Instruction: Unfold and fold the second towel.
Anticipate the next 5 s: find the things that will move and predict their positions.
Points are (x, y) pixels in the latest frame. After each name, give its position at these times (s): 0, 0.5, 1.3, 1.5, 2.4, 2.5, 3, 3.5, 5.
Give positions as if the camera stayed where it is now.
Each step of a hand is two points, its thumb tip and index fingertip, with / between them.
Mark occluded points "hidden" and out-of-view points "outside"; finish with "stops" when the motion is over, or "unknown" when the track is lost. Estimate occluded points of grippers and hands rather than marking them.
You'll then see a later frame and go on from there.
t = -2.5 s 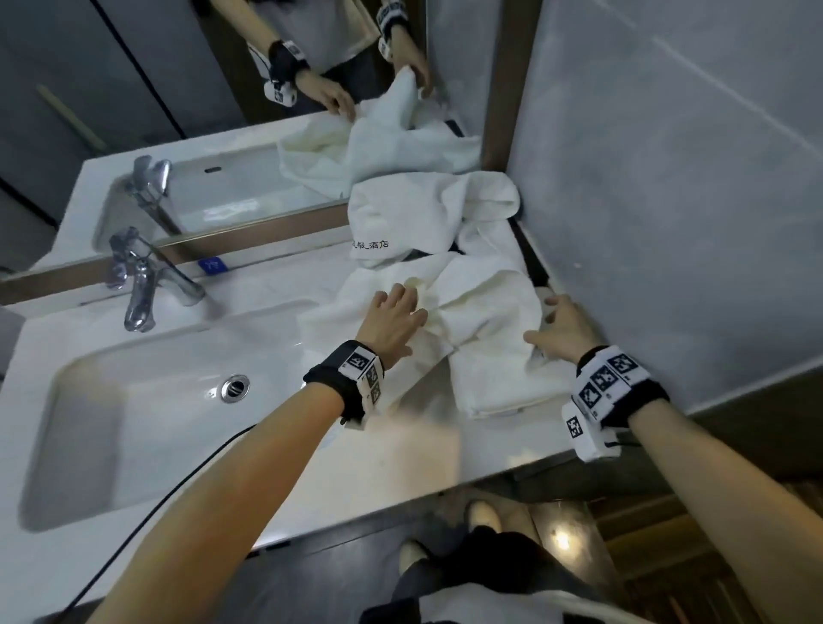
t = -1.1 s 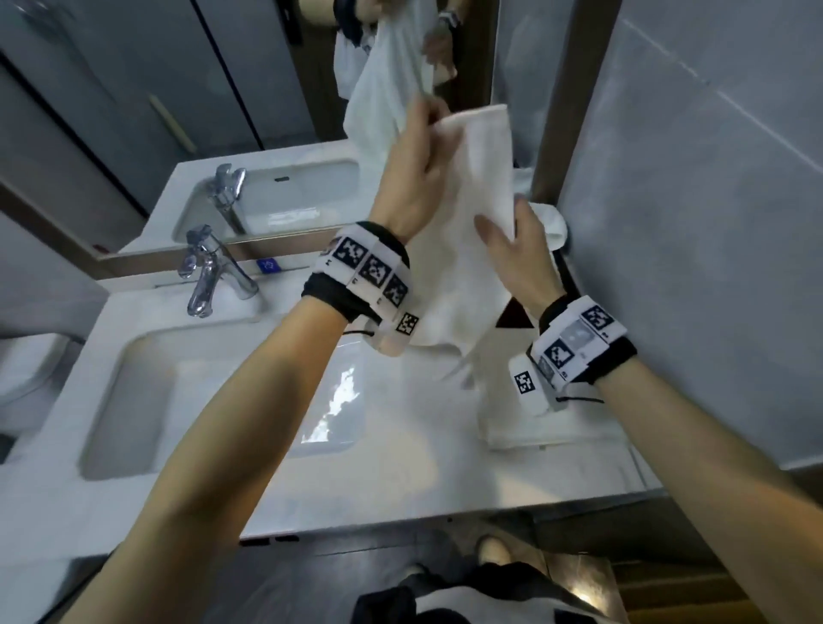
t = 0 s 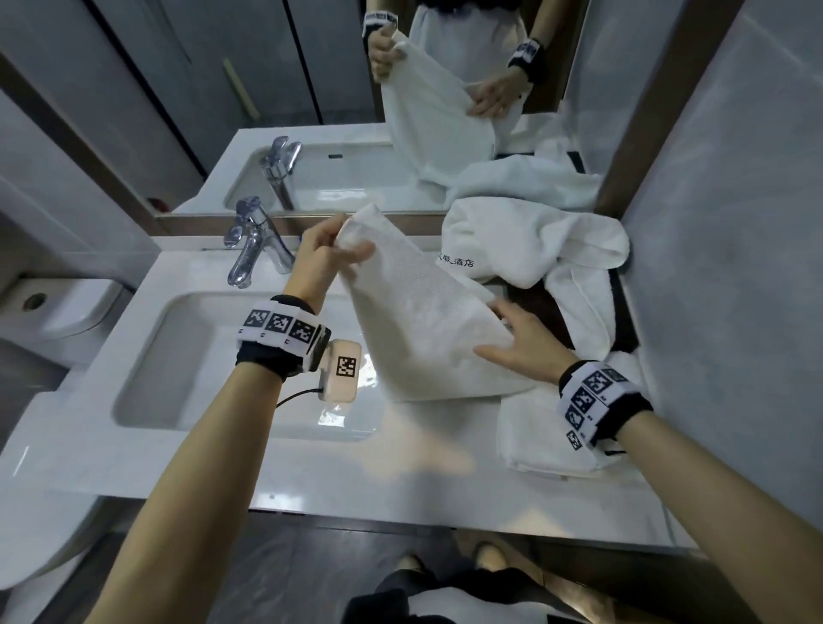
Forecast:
white hand towel with small label: (422, 322) (410, 328) (479, 277) (498, 310) (486, 320) (488, 321) (494, 327) (508, 337) (525, 342)
left hand: (373, 255)/(372, 245) (349, 242)/(339, 238) (357, 208)/(351, 207) (403, 239)/(399, 242) (457, 252)/(457, 236) (457, 251)/(450, 236) (474, 295)/(468, 294) (443, 338)/(421, 322) (396, 330)/(419, 327)
right hand: (473, 349)/(477, 315) (468, 359)/(479, 346) (588, 225)/(592, 247) (598, 262)/(599, 266) (483, 257)/(473, 244) (480, 258)/(469, 239) (504, 242)/(494, 234) (562, 252)/(553, 238) (631, 258)/(629, 250)

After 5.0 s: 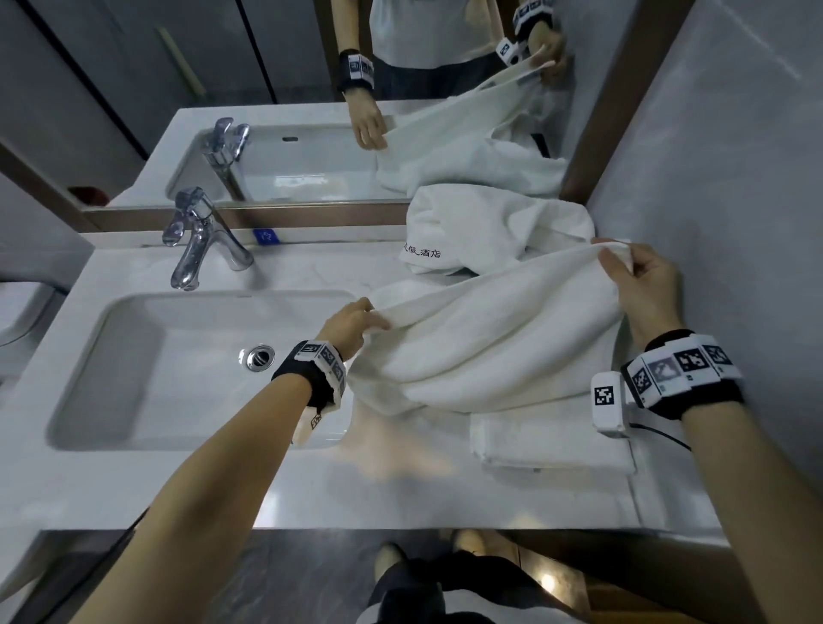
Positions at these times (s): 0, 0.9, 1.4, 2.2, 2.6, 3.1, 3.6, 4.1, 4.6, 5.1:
white hand towel with small label: (495, 337) (486, 337) (467, 336) (469, 297) (477, 258) (485, 330) (491, 364) (501, 372) (498, 366) (490, 363)
left hand: (362, 328)/(387, 324) (363, 315)/(350, 314) (335, 282)/(329, 285) (318, 236)/(305, 246) (270, 171)/(271, 183) (303, 211)/(295, 218) (378, 273)/(382, 250) (468, 291)/(464, 279) (471, 279)/(462, 273) (437, 295)/(414, 261)
right hand: (599, 249)/(596, 240) (596, 261)/(593, 257) (592, 265)/(606, 245) (630, 213)/(630, 215) (715, 164)/(718, 169) (676, 201)/(674, 208) (598, 257)/(593, 259) (590, 252)/(591, 265) (575, 260)/(579, 281) (567, 326)/(581, 337)

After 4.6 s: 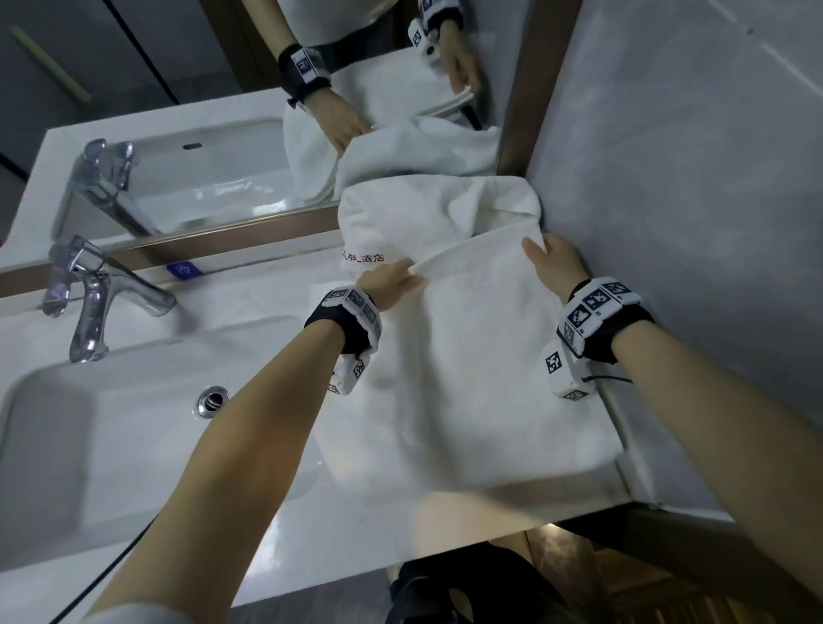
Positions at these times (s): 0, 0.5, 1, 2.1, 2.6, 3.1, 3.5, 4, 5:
white hand towel with small label: (465, 367) (457, 366) (451, 367) (452, 384) (451, 388) (453, 386) (453, 397) (454, 392) (424, 330)
left hand: (421, 280)/(410, 273) (388, 304)/(357, 270) (332, 390)/(319, 407) (344, 473)/(343, 463) (332, 508)/(338, 478) (350, 483)/(349, 466) (324, 511)/(299, 535) (359, 524)/(348, 471) (250, 334)/(252, 336)
right hand: (525, 241)/(533, 263) (529, 313)/(544, 321) (557, 363)/(564, 371) (593, 431)/(592, 433) (591, 440)/(608, 461) (611, 426)/(602, 425) (618, 456)/(623, 420) (631, 483)/(600, 439) (558, 246)/(562, 250)

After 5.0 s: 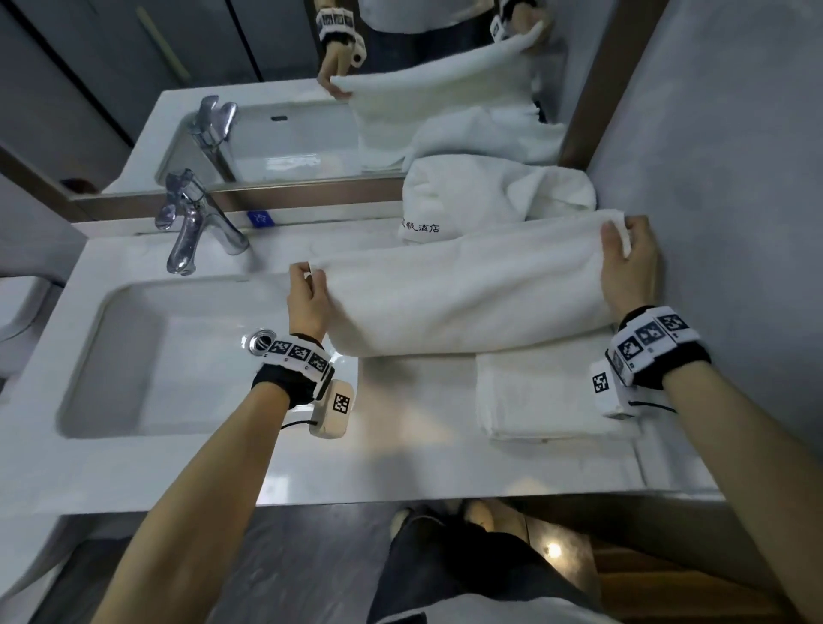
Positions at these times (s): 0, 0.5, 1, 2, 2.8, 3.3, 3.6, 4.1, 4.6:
white hand towel with small label: (469, 289) (466, 283) (467, 284) (467, 302) (467, 354) (479, 356) (482, 356) stops
left hand: (316, 270)/(317, 273) (350, 264)/(343, 270) (363, 261)/(361, 264) (298, 344)/(300, 328) (343, 345)/(336, 340) (363, 374)/(349, 386) (367, 368)/(356, 383) (363, 372)/(354, 375) (361, 393)/(349, 400)
right hand: (609, 226)/(612, 233) (572, 214)/(579, 226) (560, 220)/(566, 229) (658, 316)/(645, 297) (593, 343)/(598, 347) (603, 356)/(615, 347) (593, 358)/(603, 369) (606, 341)/(608, 349) (616, 360)/(619, 364)

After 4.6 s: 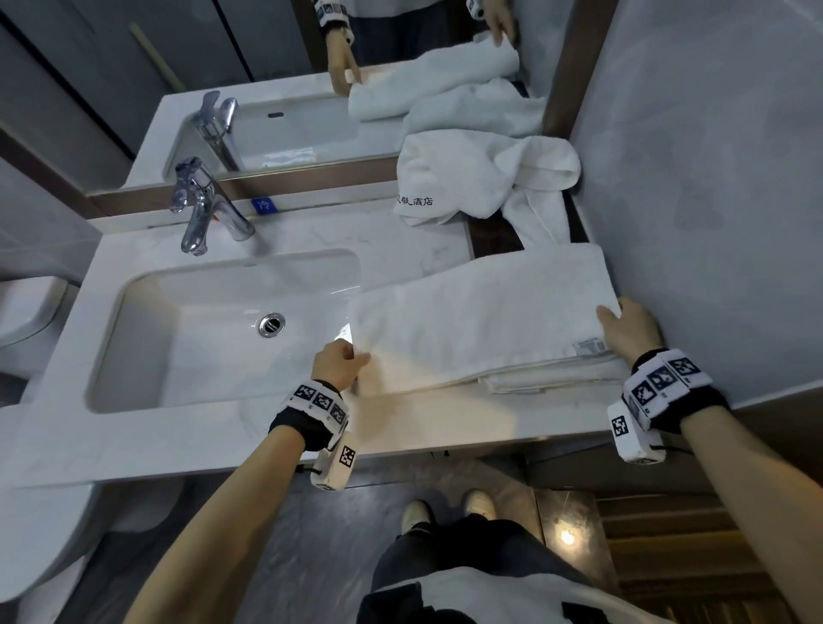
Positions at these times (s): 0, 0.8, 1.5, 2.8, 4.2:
white hand towel with small label: (482, 316) (488, 310) (482, 310) (460, 314) (400, 330)
left hand: (367, 355)/(357, 361) (447, 308)/(445, 279) (481, 353)/(463, 283) (441, 336)/(425, 275) (391, 323)/(384, 291)
right hand: (602, 308)/(607, 313) (486, 305)/(485, 269) (569, 291)/(596, 295) (511, 265)/(517, 247) (413, 321)/(423, 287)

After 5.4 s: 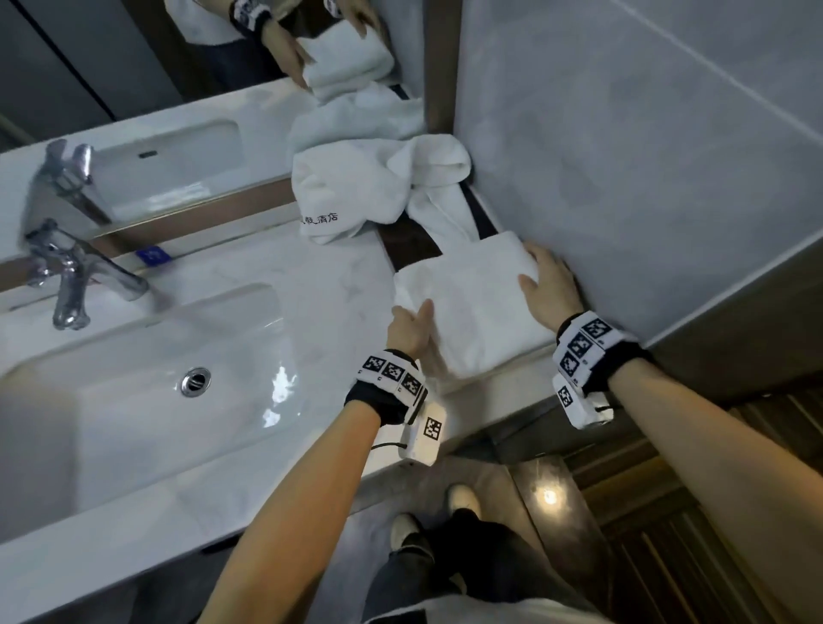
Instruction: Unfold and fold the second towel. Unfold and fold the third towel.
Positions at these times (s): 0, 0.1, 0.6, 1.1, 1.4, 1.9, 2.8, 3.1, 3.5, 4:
white towel with red lettering: (383, 184) (383, 184) (383, 184) (383, 184) (385, 179) (382, 184) (353, 295) (359, 303) (354, 300) (356, 295)
left hand: (428, 301)/(409, 315) (425, 307)/(394, 298) (469, 309)/(446, 273) (454, 282)/(439, 257) (400, 203)/(392, 165) (364, 183)/(355, 169) (280, 307)/(289, 285) (312, 316)/(301, 302) (293, 304)/(293, 290) (293, 274)/(289, 266)
right hand: (523, 278)/(528, 246) (520, 281)/(521, 247) (488, 296)/(493, 259) (483, 284)/(488, 254) (461, 231)/(478, 215) (445, 189)/(455, 187) (438, 209)/(430, 186) (396, 239)/(378, 237) (365, 263)/(338, 264) (330, 249)/(338, 251)

